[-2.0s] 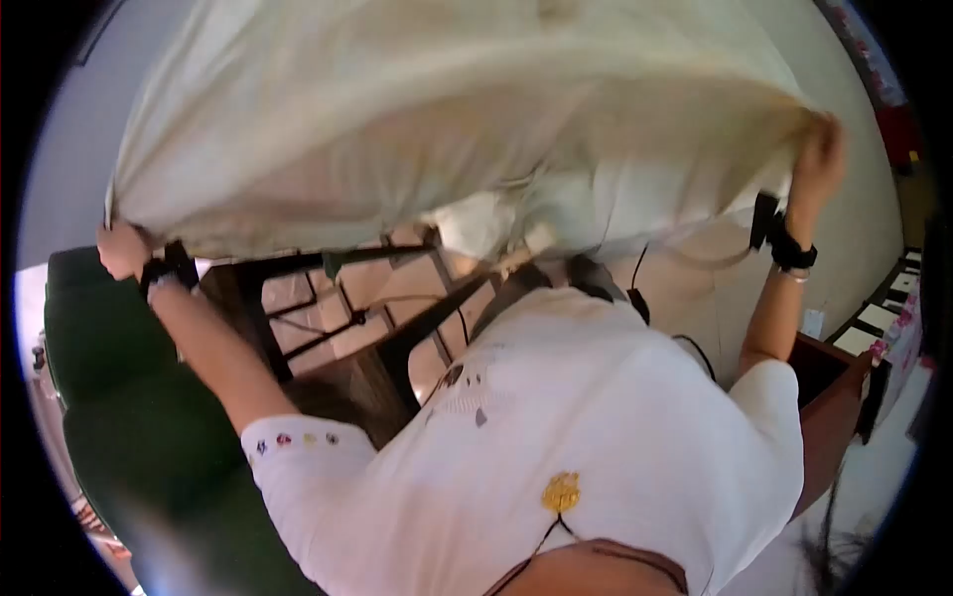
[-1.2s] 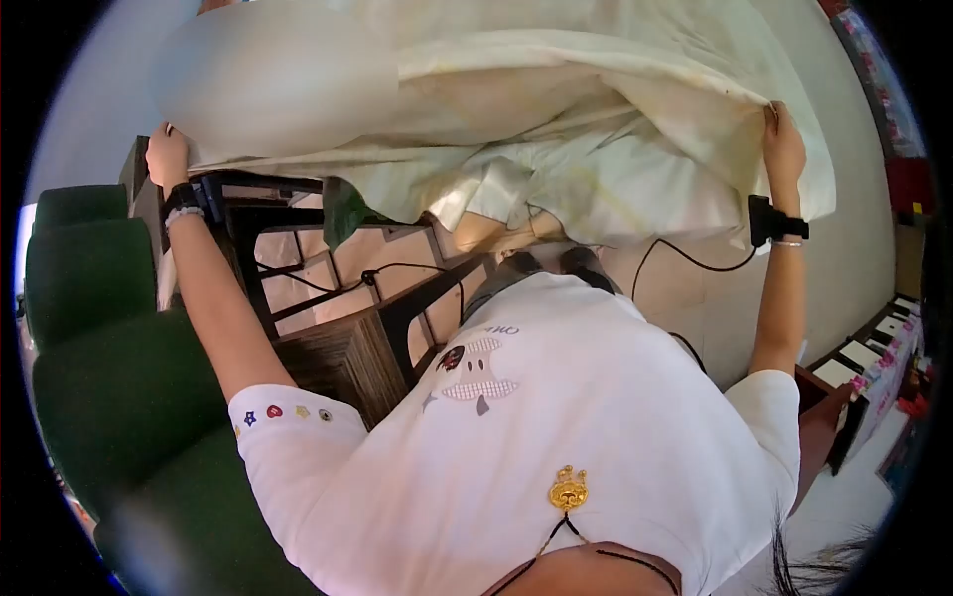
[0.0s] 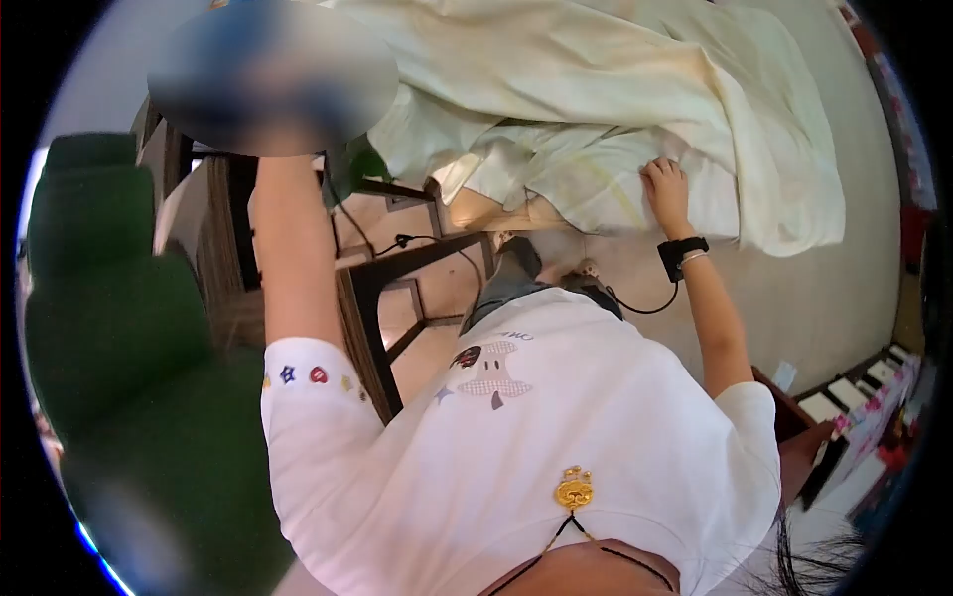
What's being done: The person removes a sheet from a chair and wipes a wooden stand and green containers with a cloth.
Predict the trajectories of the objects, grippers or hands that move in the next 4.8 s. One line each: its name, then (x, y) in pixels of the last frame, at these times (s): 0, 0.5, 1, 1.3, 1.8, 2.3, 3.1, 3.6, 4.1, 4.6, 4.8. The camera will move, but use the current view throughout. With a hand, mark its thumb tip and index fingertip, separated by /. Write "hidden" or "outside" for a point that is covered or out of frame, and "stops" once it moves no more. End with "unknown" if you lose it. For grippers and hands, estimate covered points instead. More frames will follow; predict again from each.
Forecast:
large cream sheet: (596, 97) (616, 102) (638, 107) (612, 154) (585, 155) (562, 123) (565, 69) (547, 41) (544, 27) outside (523, 5)
left hand: (290, 50)/(261, 65) (400, 108)/(366, 109) (211, 100)/(206, 106) (176, 140)/(176, 141) (184, 139)/(181, 140) (222, 159)/(212, 158) outside/(250, 17) outside outside unknown
right hand: (644, 179)/(647, 171) (670, 198)/(673, 197) (778, 190)/(779, 180) (748, 219)/(740, 213) (706, 223)/(704, 217) (698, 221)/(699, 200) (759, 242)/(764, 244) (717, 213)/(723, 202) (697, 185)/(720, 158) (860, 175)/(853, 177) (705, 211)/(707, 212)

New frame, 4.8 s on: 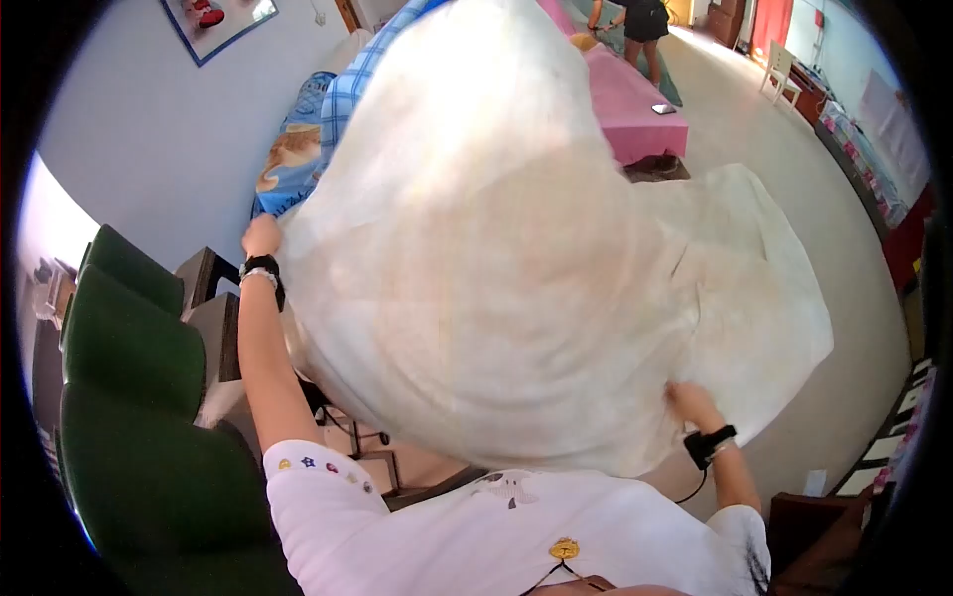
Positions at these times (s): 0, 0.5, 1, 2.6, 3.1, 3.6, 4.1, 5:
large cream sheet: (514, 268) (540, 248) (574, 295) (616, 270) (566, 251) (566, 251) (566, 251) (801, 307)
left hand: (269, 221)/(266, 218) (249, 228)/(244, 226) (331, 244)/(313, 219) (300, 258)/(293, 257) (527, 255)/(521, 237) (723, 347)/(717, 329) (761, 316)/(751, 308) (814, 337)/(808, 327)
right hand: (668, 392)/(672, 391) (705, 365)/(706, 367) (687, 399)/(710, 369) (707, 397)/(703, 404) (775, 434)/(773, 423) (808, 504)/(809, 498) (855, 449)/(855, 444) (883, 371)/(880, 368)

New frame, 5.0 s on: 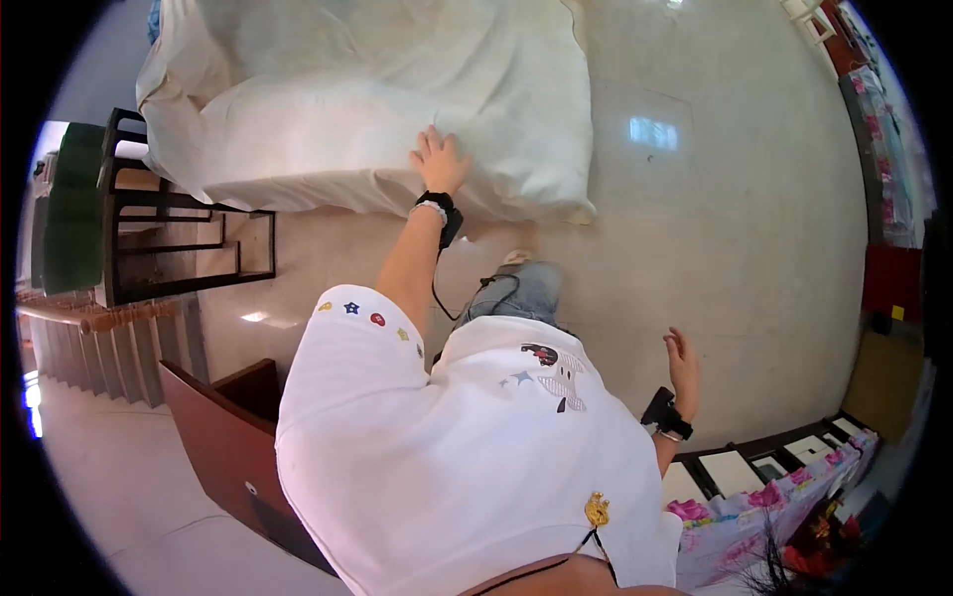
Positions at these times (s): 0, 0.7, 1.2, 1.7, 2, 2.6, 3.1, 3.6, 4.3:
large cream sheet: (387, 97) (432, 35) (431, 24) (434, 31) (444, 48) outside outside outside outside
left hand: (464, 157)/(448, 138) (547, 110)/(522, 99) (587, 64)/(577, 69) (557, 41)/(542, 47) (555, 32)/(541, 32) (563, 3)/(565, 6) outside/(713, 5) (677, 18)/(673, 23) (673, 25)/(668, 25)
right hand: (672, 339)/(673, 328) (790, 191)/(786, 187) (774, 64)/(770, 64) outside outside outside outside/(540, 10) outside outside

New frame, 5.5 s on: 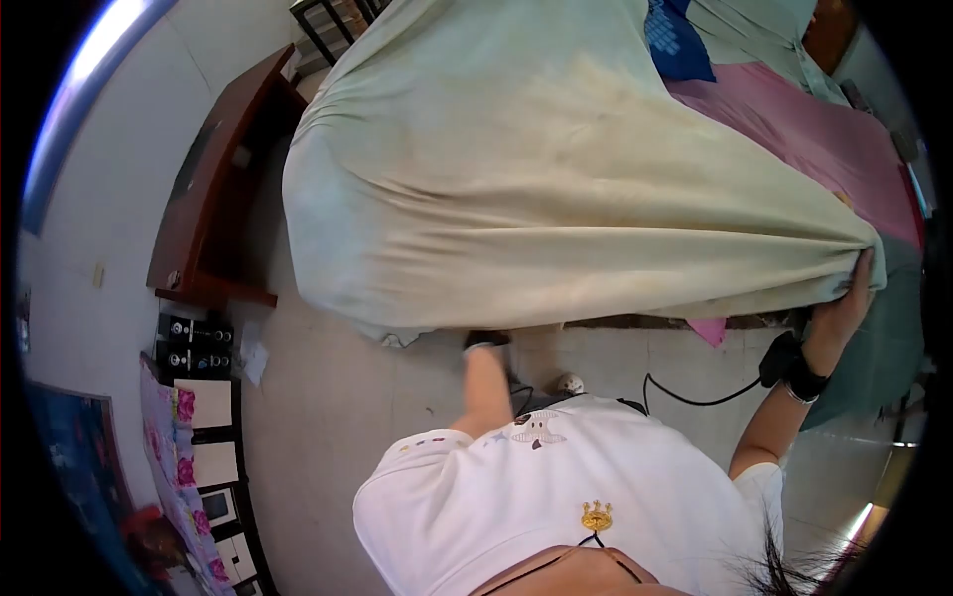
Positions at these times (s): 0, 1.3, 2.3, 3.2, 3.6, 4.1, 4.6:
large cream sheet: (521, 179) (517, 249) (471, 189) (505, 206) (488, 191) (481, 168) (448, 152)
left hand: (451, 307)/(458, 291) (368, 402)/(365, 399) (318, 317)/(314, 311) (410, 345)/(402, 344) (395, 342)/(391, 325) (446, 350)/(457, 341) (355, 285)/(348, 285)
right hand: (859, 254)/(854, 232) (715, 240)/(714, 229) (699, 176)/(697, 175) (690, 254)/(692, 249) (679, 226)/(681, 223) (760, 182)/(752, 175) (660, 228)/(660, 217)

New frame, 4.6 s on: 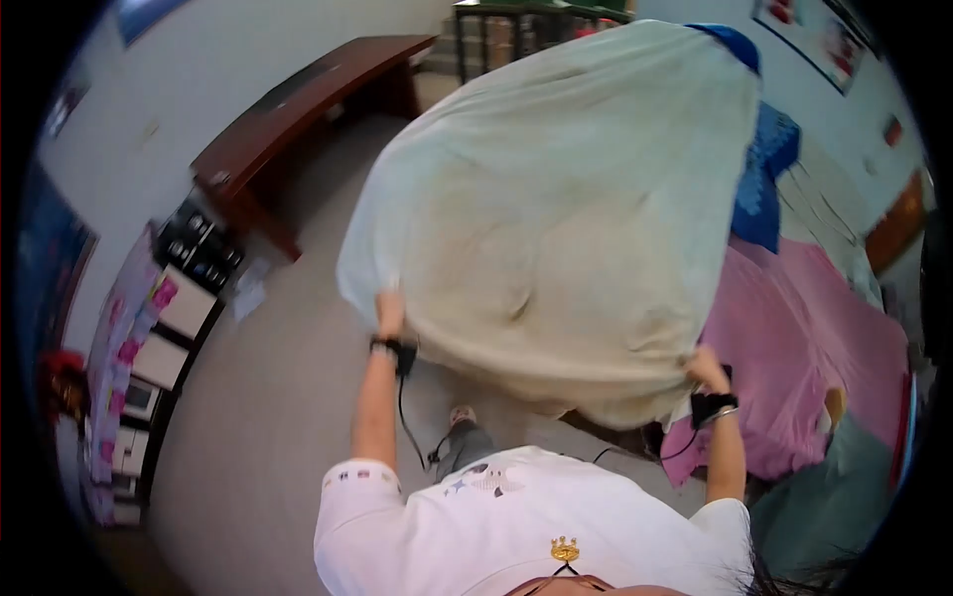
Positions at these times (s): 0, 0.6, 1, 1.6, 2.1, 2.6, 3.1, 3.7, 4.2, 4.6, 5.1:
large cream sheet: (551, 223) (540, 230) (545, 229) (532, 264) (532, 323) (505, 322) (462, 284) (409, 244) (447, 217) (430, 187) (422, 210)
left hand: (408, 288)/(399, 285) (422, 293)/(424, 291) (398, 306)/(394, 297) (462, 315)/(461, 311) (314, 305)/(314, 298) (335, 332)/(339, 325) (371, 354)/(380, 342) (379, 332)/(402, 347) (347, 278)/(364, 277) (322, 153)/(329, 158) (322, 147)/(327, 157)
right hand: (680, 362)/(683, 353) (709, 302)/(713, 302) (716, 353)/(721, 349) (665, 353)/(676, 348) (668, 404)/(671, 394) (615, 418)/(618, 413) (385, 370)/(373, 333) (477, 260)/(472, 241) (564, 251)/(566, 236) (590, 332)/(603, 324) (508, 433)/(523, 434)

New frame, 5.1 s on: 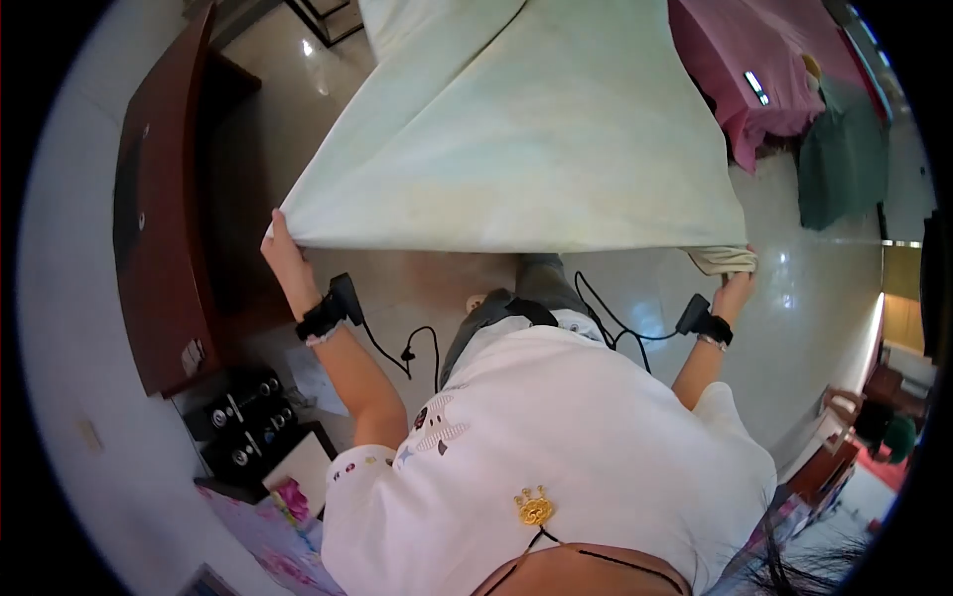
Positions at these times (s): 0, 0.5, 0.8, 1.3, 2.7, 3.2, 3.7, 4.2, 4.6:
large cream sheet: (529, 134) (512, 150) (497, 165) (634, 133) (549, 27) outside outside outside outside
left hand: (275, 207)/(290, 208) (280, 211)/(295, 207) (255, 215)/(269, 205) (423, 255)/(415, 247) (378, 88)/(389, 96) outside outside outside outside
right hand: (744, 253)/(742, 243) (640, 212)/(638, 204) (530, 210)/(524, 201) (595, 164)/(589, 180) (603, 249)/(597, 259) (624, 270)/(623, 256) (614, 299)/(615, 291) (585, 169)/(593, 188) outside

